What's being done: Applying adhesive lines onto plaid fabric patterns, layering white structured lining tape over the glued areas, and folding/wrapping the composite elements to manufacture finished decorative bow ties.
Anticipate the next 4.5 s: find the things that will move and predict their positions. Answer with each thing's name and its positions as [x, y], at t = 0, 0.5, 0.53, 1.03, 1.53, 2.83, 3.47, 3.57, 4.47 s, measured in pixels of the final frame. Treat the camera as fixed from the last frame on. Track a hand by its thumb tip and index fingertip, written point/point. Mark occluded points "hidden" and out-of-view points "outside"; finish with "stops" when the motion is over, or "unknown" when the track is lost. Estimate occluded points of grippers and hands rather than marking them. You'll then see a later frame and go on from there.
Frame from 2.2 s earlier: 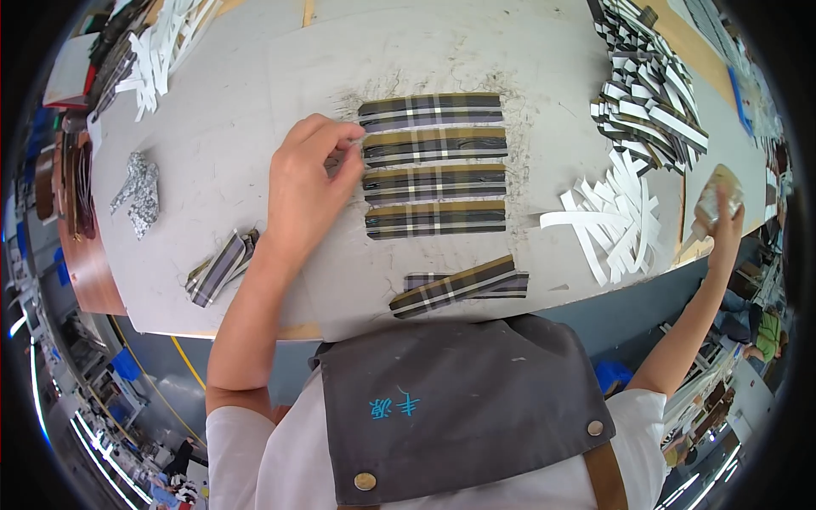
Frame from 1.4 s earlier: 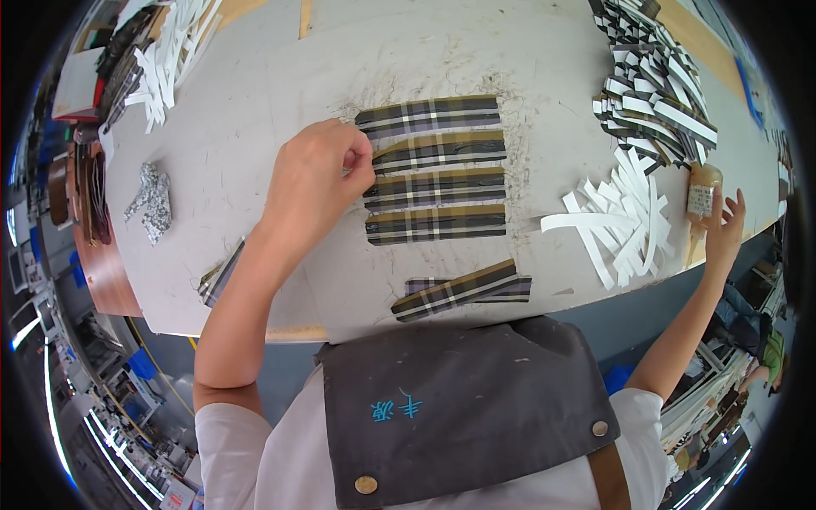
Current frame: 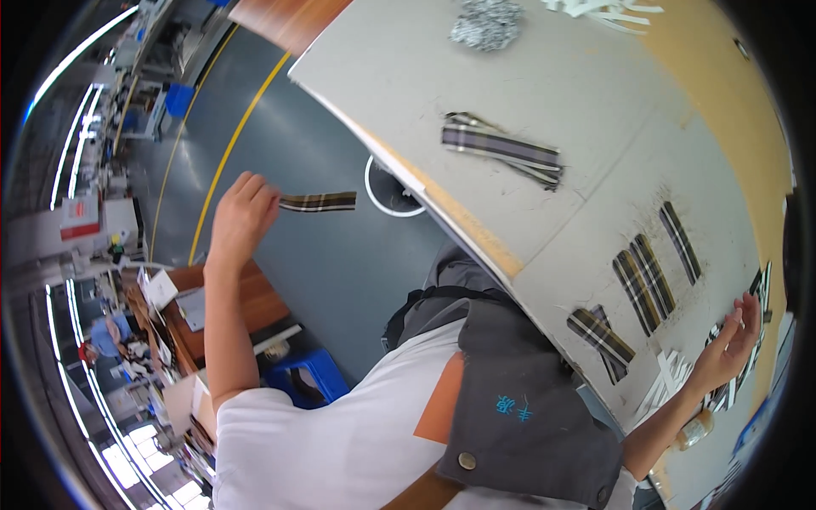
olive plaid fabric strip: [314, 201] [371, 190] [373, 190] hidden hidden hidden hidden hidden hidden
purple plaid fabric strip: [501, 148] [501, 148] [501, 148] [501, 148] [501, 148] [495, 151] [605, 220] [628, 243] [654, 259]
left hand: [272, 198]/[274, 193] [360, 195]/[357, 194] [361, 195]/[358, 193] [368, 186]/[365, 187] [382, 133]/[380, 129] [468, 144]/[469, 132] [567, 182]/[577, 167] [592, 201]/[603, 188] [632, 219]/[637, 216]
right hand: [737, 312]/[751, 296] [728, 338]/[742, 323] [727, 341]/[742, 327] [722, 341]/[737, 326] [682, 288]/[689, 267] [525, 169]/[525, 164] [635, 249]/[636, 237] [652, 273]/[658, 261] [667, 295]/[672, 289]

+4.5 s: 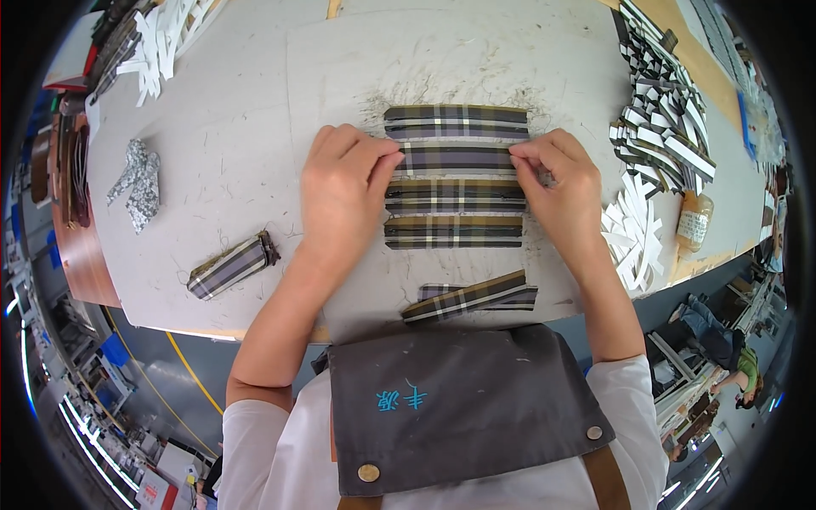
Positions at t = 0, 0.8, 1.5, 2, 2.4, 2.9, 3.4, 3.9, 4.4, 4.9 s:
glue bottle with nozzle: [694, 221] [694, 221] [709, 183] [492, 99] [465, 102] [446, 102] [457, 109] [575, 124] [585, 136] [531, 118]
left hand: [389, 154]/[389, 148] [317, 190]/[346, 163] [345, 186]/[372, 165] [358, 193]/[382, 164] [363, 194]/[386, 167] [365, 193]/[385, 166] [362, 193]/[386, 164] [344, 192]/[384, 164] [349, 194]/[380, 167] [353, 191]/[385, 166]
right hand: [520, 162]/[517, 153] [629, 175]/[629, 154] [739, 207]/[719, 149] [434, 135]/[521, 41] [424, 140]/[491, 37] [403, 157]/[500, 12] [413, 157]/[511, 30] [540, 143]/[628, 69] [543, 156]/[639, 77] [487, 147]/[581, 49]

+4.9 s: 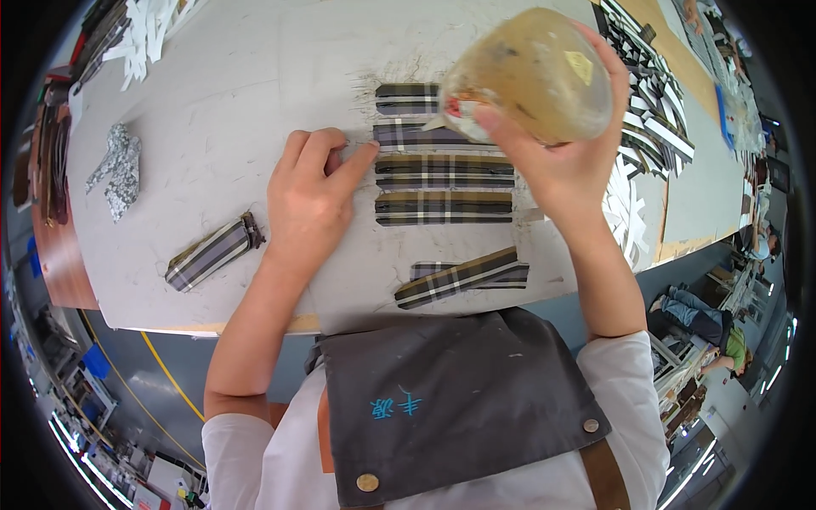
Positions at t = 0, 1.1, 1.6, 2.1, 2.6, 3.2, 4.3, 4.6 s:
glue bottle with nozzle: [527, 82] [508, 86] [626, 129] [684, 177] [676, 199] stops
white lining strip: [582, 215] [582, 215] [582, 215] [582, 215] [568, 222] [476, 248] [441, 209] [442, 208]
left hand: [338, 173]/[372, 146] [341, 175]/[370, 147] [328, 172]/[364, 148] [308, 167]/[333, 143] [424, 244]/[440, 237] [404, 250]/[402, 251] [370, 216]/[358, 226] [366, 216]/[354, 226]
right hand: [479, 118]/[568, 29] [465, 124]/[553, 31] [583, 131]/[654, 92] [673, 171]/[695, 169] [548, 221]/[554, 205] [512, 243]/[511, 232] [501, 211]/[511, 218] [498, 210]/[512, 220]

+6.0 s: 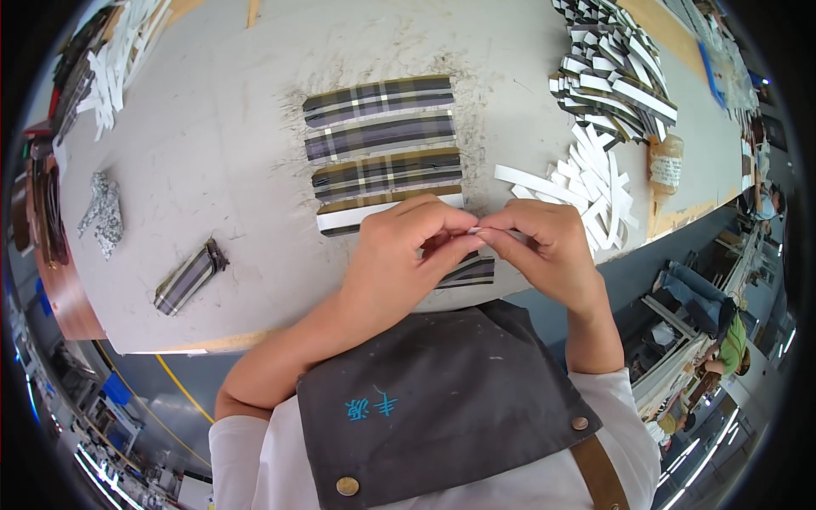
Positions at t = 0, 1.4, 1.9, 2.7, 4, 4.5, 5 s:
white lining strip: [491, 231] [394, 177] stops
white lining strip: [538, 185] hidden hidden [534, 188] [381, 139] stops
left hand: [474, 240]/[464, 226] [330, 191]/[313, 200] [321, 192]/[307, 201] [384, 199]/[382, 191] [317, 159]/[305, 172] [312, 162]/[300, 175] [302, 160]/[295, 162]
right hand: [487, 237]/[483, 227] [469, 170]/[481, 175] [465, 168]/[474, 171] [521, 189]/[523, 177] [458, 134]/[459, 122] [453, 132]/[458, 118] [515, 141]/[515, 126]

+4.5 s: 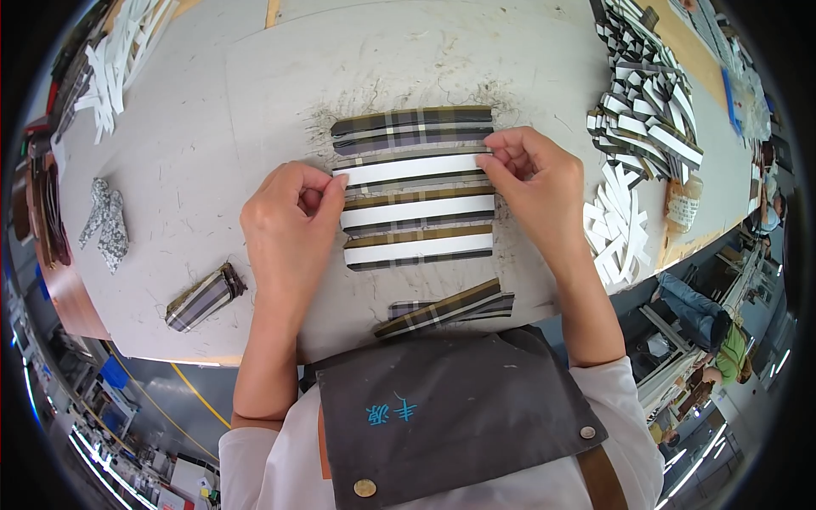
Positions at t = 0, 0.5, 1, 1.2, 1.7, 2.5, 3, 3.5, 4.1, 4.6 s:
white lining strip: hidden [566, 254] [555, 249] [483, 263] [430, 158] [413, 131] [410, 134] [409, 132] [385, 132] [378, 130]
left hand: [334, 181]/[322, 195] [325, 179]/[317, 181] [391, 213]/[388, 210] [459, 257]/[450, 257] [361, 161]/[350, 172] [342, 140]/[325, 155] [348, 145]/[330, 155] [341, 140]/[327, 150] [321, 193]/[340, 163] [329, 188]/[347, 156]
right hand: [484, 159]/[491, 144] [545, 174]/[548, 159] [537, 246]/[547, 236] [486, 266]/[493, 254] [495, 157]/[495, 149] [484, 125]/[487, 114] [473, 131]/[481, 124] [478, 126]/[479, 120] [385, 144]/[382, 136] [381, 139]/[376, 132]

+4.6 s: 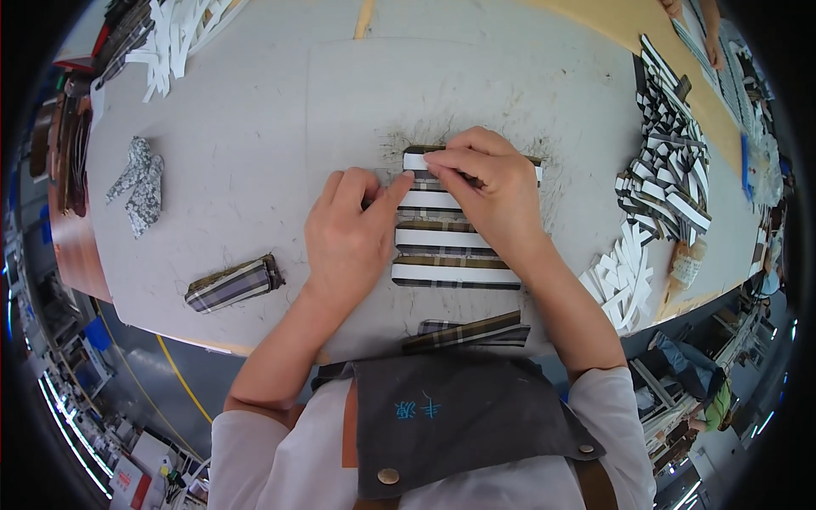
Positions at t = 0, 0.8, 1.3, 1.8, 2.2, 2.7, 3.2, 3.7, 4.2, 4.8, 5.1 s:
white lining strip: [440, 161] [471, 162] stops
left hand: [381, 204]/[406, 178] [367, 235]/[408, 208] [447, 235]/[451, 168] [397, 212]/[380, 135] [383, 198]/[373, 136] [436, 194]/[437, 135] [271, 185]/[248, 114] [432, 197]/[420, 132] [476, 210]/[519, 184] [483, 214]/[516, 181] [419, 206]/[445, 168]
right hand: [438, 169]/[436, 162] [453, 215]/[446, 203] [471, 211]/[484, 149] [498, 203]/[517, 137] [486, 198]/[505, 140] [495, 187]/[518, 131] [378, 247]/[375, 180] [516, 162]/[524, 117] [533, 214]/[530, 182] [528, 217]/[529, 185] [539, 222]/[536, 187]

